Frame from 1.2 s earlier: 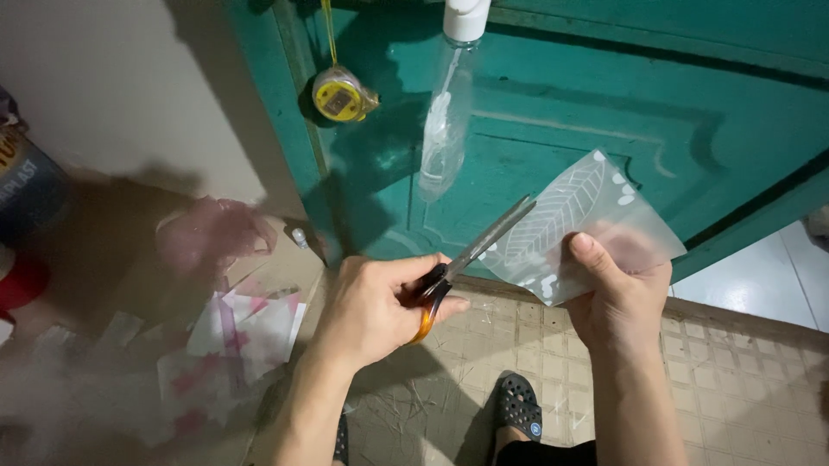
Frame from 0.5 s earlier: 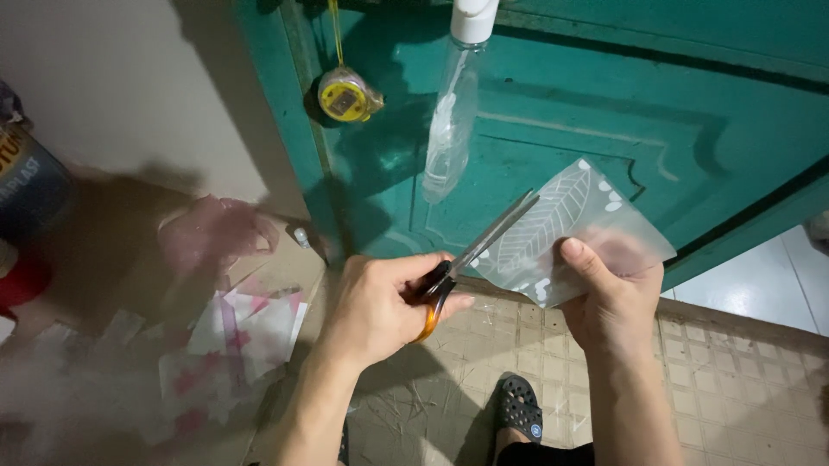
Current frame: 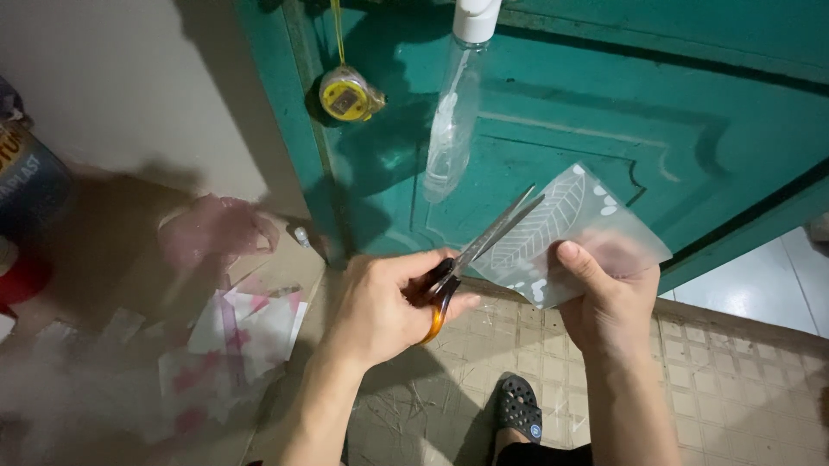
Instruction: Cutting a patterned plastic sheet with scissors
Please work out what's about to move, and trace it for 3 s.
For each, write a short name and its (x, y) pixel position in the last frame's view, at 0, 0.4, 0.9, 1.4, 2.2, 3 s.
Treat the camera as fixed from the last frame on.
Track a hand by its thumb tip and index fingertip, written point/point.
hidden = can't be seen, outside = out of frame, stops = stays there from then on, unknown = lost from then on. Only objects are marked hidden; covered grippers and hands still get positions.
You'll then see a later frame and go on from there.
scissors with orange and black handles: (460, 264) (456, 265) (455, 263) (456, 264) (449, 260) (414, 231)
translucent leaf-patterned plastic sheet: (567, 238) (563, 238) (549, 243) (547, 244) (534, 245) (496, 277)
left hand: (468, 299)/(460, 262) (465, 295)/(458, 262) (469, 295)/(460, 260) (476, 302)/(461, 266) (472, 291)/(449, 278) (463, 272)/(431, 225)
right hand: (562, 246)/(578, 250) (557, 244)/(573, 245) (541, 243)/(555, 248) (540, 248)/(556, 249) (528, 251)/(539, 250) (470, 285)/(486, 287)

